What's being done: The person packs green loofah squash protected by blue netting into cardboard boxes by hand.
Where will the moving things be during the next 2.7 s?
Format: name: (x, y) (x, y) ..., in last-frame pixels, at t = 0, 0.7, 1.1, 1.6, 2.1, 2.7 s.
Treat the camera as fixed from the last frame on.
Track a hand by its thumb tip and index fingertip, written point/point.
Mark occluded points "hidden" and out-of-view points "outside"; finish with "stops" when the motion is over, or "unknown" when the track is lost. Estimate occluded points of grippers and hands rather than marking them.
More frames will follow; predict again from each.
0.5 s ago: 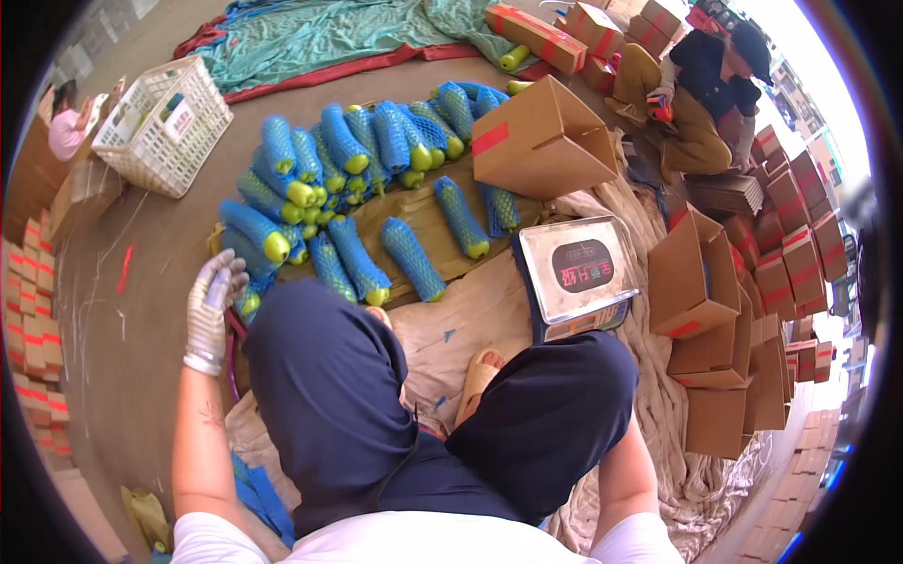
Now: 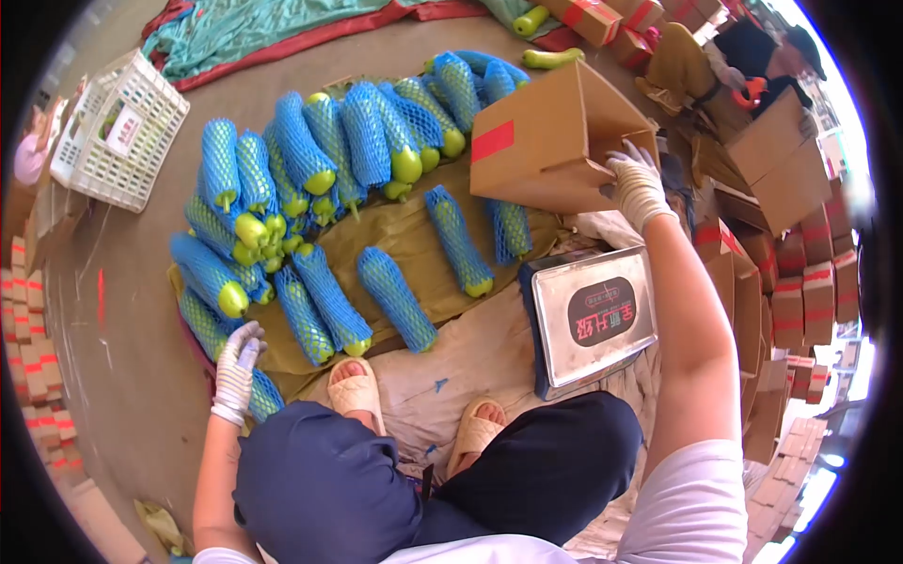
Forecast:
open cardboard box with red tape: (562, 138) (634, 336) (632, 325) stops
green loofah squash in blue netting: (219, 164) (216, 160) (210, 196) (749, 277) hidden hidden
left hand: (254, 341)/(255, 325) (242, 165)/(201, 162) (194, 267)/(208, 214) (236, 187)/(199, 195) (235, 183)/(233, 196) (242, 182)/(239, 195)
right hand: (612, 198)/(612, 167) (666, 397)/(674, 367) (282, 302)/(326, 229) (770, 311)/(768, 233) (674, 367)/(676, 320) (658, 329)/(651, 308)

